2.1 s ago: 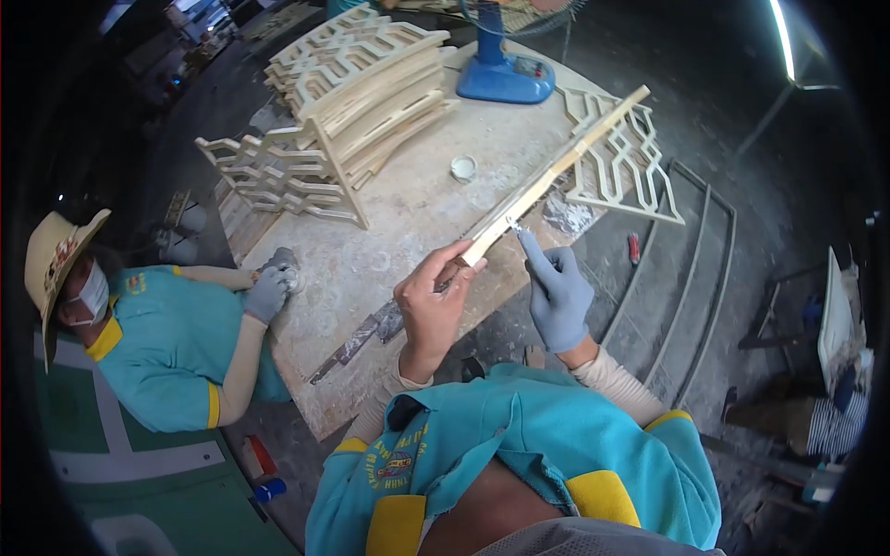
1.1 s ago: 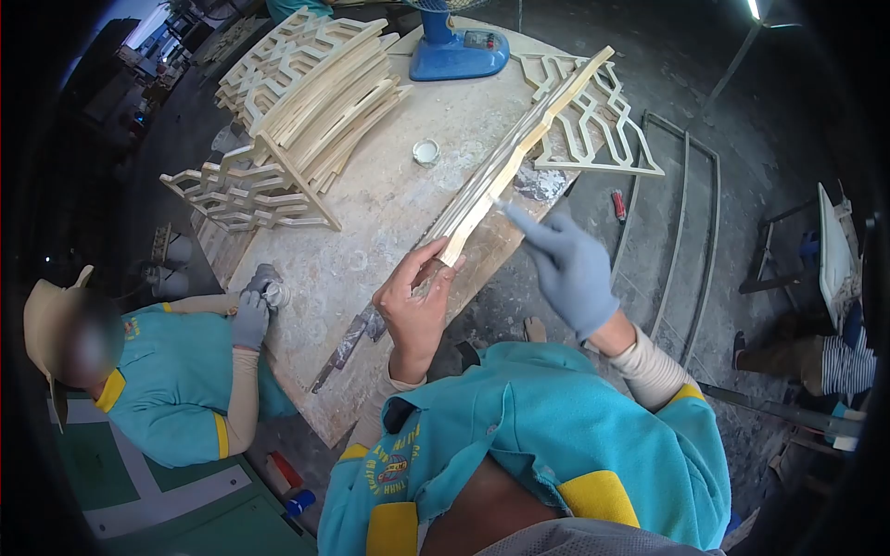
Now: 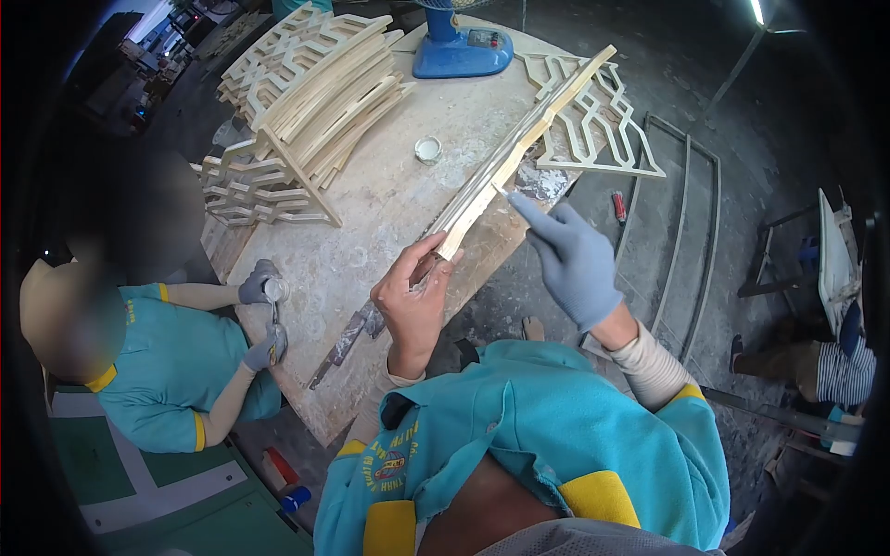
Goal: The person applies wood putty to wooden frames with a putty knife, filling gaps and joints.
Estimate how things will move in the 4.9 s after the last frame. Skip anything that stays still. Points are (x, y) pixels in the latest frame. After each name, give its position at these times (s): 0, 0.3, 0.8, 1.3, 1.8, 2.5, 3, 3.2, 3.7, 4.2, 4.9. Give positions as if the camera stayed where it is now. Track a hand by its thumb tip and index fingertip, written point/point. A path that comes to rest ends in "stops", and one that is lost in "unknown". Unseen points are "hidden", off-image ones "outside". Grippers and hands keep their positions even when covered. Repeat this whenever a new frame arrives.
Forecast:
putty knife: (508, 196) (498, 199) (471, 236) (476, 226) (477, 237) (471, 256) (497, 230) (518, 193) (523, 220) (494, 214) (483, 237)
right hand: (542, 240)/(513, 199) (533, 244)/(504, 202) (514, 261)/(487, 226) (509, 270)/(487, 229) (520, 271)/(488, 233) (513, 294)/(482, 252) (527, 273)/(503, 230) (544, 235)/(526, 194) (542, 259)/(523, 218) (531, 256)/(503, 218) (519, 286)/(486, 243)

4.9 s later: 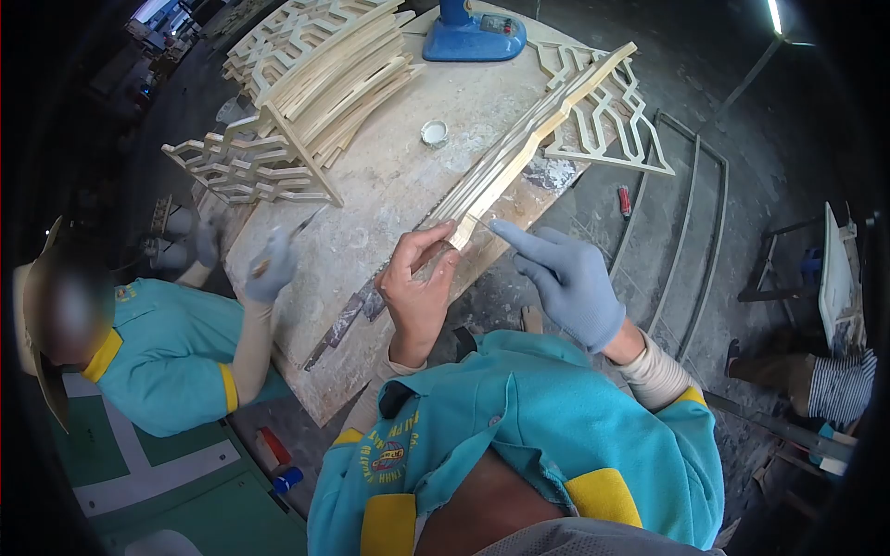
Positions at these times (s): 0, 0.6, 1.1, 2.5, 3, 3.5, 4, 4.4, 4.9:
wooden lattice frame: (528, 146) (502, 136) (502, 135) (510, 138) (508, 138) (508, 139) (511, 138) (511, 142) (496, 134)
putty knife: (488, 225) (492, 171) (481, 195) (503, 170) (500, 179) (490, 177) (476, 212) (486, 205) (477, 174)
left hand: (449, 247)/(441, 228) (422, 248)/(406, 232) (422, 251)/(407, 234) (431, 254)/(415, 240) (429, 253)/(414, 239) (432, 251)/(416, 239) (431, 254)/(417, 239) (433, 256)/(418, 239) (415, 237)/(396, 227)
right hand: (522, 277)/(491, 232) (543, 203)/(507, 163) (533, 225)/(494, 185) (548, 214)/(513, 175) (539, 224)/(508, 186) (524, 220)/(503, 180) (532, 237)/(493, 198) (536, 246)/(495, 204) (477, 223)/(476, 181)

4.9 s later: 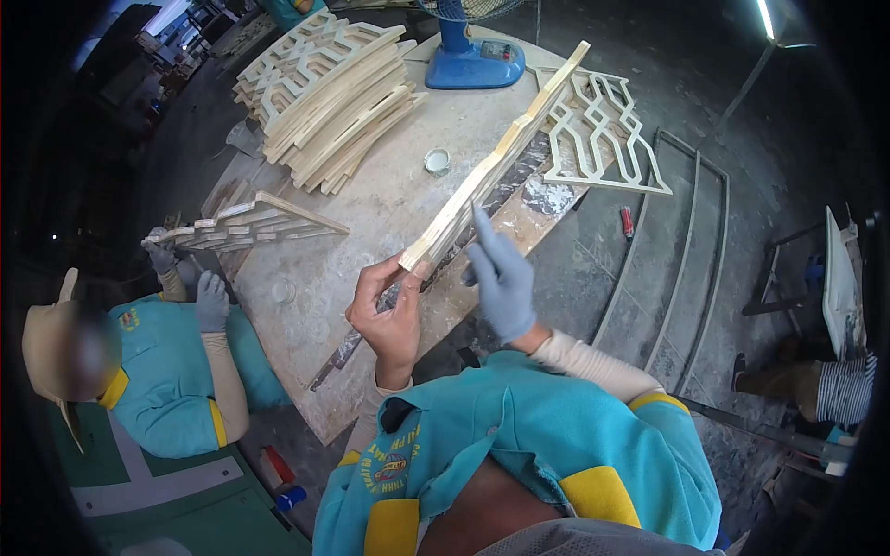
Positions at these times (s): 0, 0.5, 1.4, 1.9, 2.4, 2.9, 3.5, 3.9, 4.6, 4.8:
wooden lattice frame: (492, 167) (494, 168) (499, 175) (497, 170) (429, 200) (401, 294) (350, 303) (353, 252) (356, 256) (356, 259)
putty knife: (476, 206) (475, 200) (465, 262) (493, 201) (615, 70) (460, 141) (437, 153) (461, 155) (414, 188) (381, 257)
left hand: (417, 267)/(399, 257) (421, 275)/(405, 261) (433, 285)/(418, 270) (428, 281)/(414, 263) (330, 319)/(318, 303) (293, 450)/(289, 441) (285, 473)/(282, 463) (308, 415)/(298, 409) (334, 398)/(315, 390) (337, 394)/(317, 386)
right hand: (475, 252)/(475, 212) (497, 241)/(482, 199) (525, 286)/(477, 253) (536, 237)/(497, 203) (621, 91)/(616, 77) (462, 138)/(462, 136) (441, 143)/(444, 140) (457, 159)/(469, 158) (437, 193)/(426, 188) (419, 265)/(388, 251)

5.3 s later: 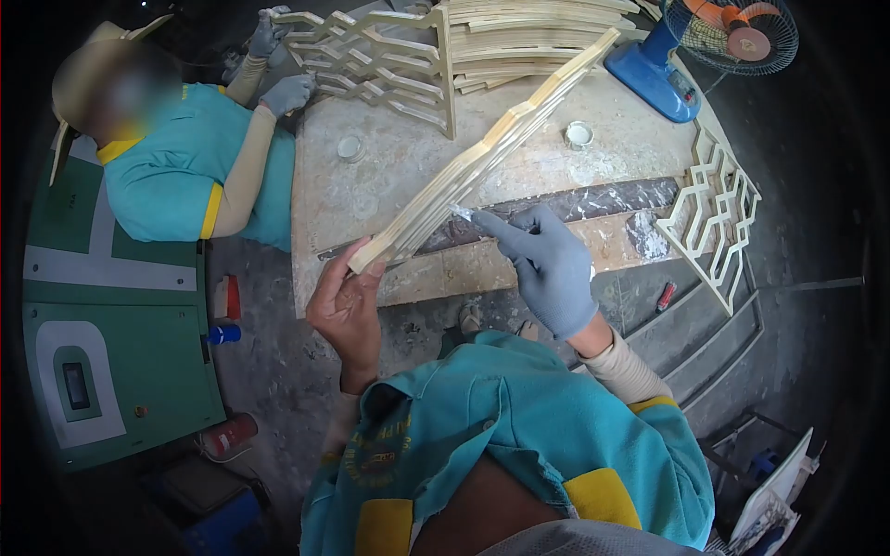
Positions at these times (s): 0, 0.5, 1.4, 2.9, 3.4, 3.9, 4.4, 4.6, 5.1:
wooden lattice frame: (469, 170) (470, 166) (476, 163) (495, 165) (496, 168) (492, 164) (492, 157) (494, 162) (516, 165)
putty knife: (470, 215) (440, 222) (457, 216) (473, 234) (489, 209) (459, 245) (457, 214) (492, 201) (483, 242)
left hand: (374, 260)/(357, 236) (393, 249)/(372, 221) (404, 255)/(384, 226) (421, 263)/(391, 230) (421, 267)/(395, 236) (412, 261)/(387, 233) (402, 238)/(382, 231) (409, 249)/(388, 241) (444, 269)/(424, 251)
right hand: (523, 253)/(484, 216) (509, 238)/(451, 217) (518, 242)/(465, 217) (520, 255)/(482, 230) (529, 245)/(497, 211) (511, 271)/(472, 238) (482, 244)/(469, 211) (521, 246)/(495, 209) (536, 265)/(502, 228)

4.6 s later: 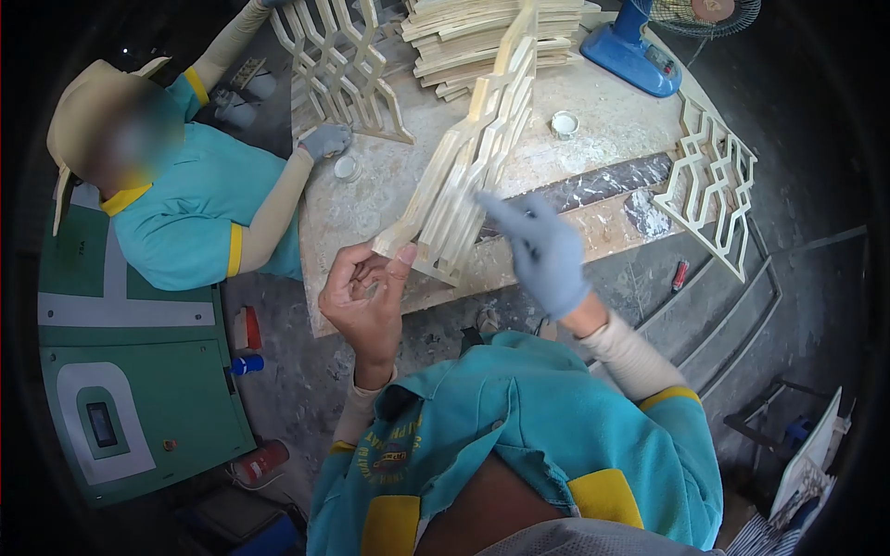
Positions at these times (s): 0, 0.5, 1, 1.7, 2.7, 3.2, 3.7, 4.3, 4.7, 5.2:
wooden lattice frame: (473, 158) (494, 158) (502, 158) (507, 155) (498, 150) (497, 158) (497, 154) (501, 130) (498, 124) (495, 126)
putty knife: (478, 196) (475, 236) (500, 209) (489, 236) (505, 172) (500, 154) (499, 167) (510, 161) (506, 154) (481, 209)
left hand: (404, 250)/(384, 245) (440, 265)/(418, 250) (447, 267)/(426, 250) (453, 265)/(432, 247) (436, 256)/(413, 242) (434, 263)/(411, 248) (435, 266)/(409, 252) (445, 266)/(424, 249) stops
right hand: (513, 236)/(482, 202) (530, 252)/(491, 220) (544, 240)/(512, 211) (535, 262)/(500, 232) (546, 203)/(517, 165) (538, 193)/(503, 155) (543, 199)/(505, 161) (548, 198)/(516, 158) (545, 200)/(512, 156) (530, 237)/(489, 209)

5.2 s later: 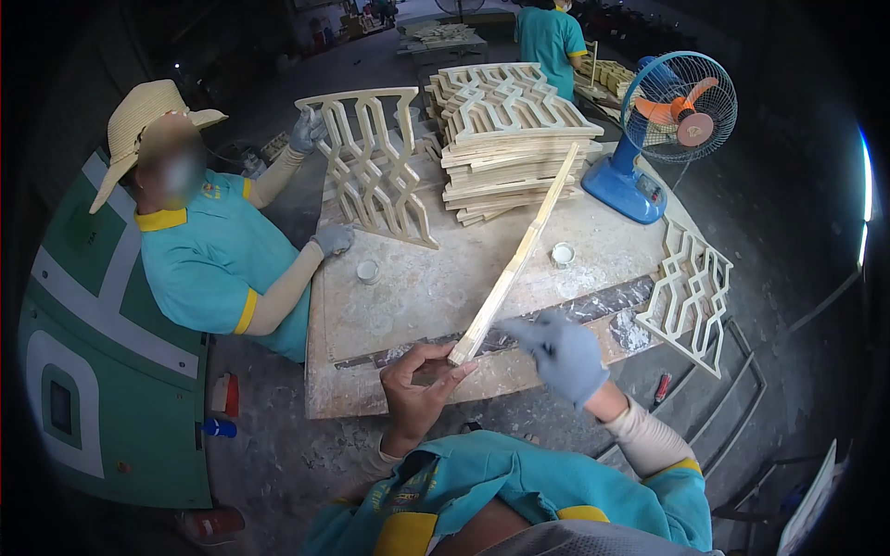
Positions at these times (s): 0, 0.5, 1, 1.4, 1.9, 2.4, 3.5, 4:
wooden lattice frame: (517, 261) (516, 263) (495, 273) (475, 281) (481, 284) (494, 296) stops
putty knife: (498, 325) (510, 314) (530, 325) (574, 287) (503, 288) (518, 293) (516, 306) (527, 291)
left hand: (468, 366)/(453, 350) (469, 365)/(454, 348) (431, 348)/(418, 338) (370, 355)/(359, 345) (388, 369)/(378, 351) (418, 383)/(404, 363) (431, 395)/(416, 369) (430, 391)/(414, 365)
right hand: (534, 349)/(504, 325) (539, 349)/(509, 323) (552, 355)/(533, 328) (587, 319)/(583, 285) (534, 326)/(513, 288) (542, 336)/(526, 298) stops

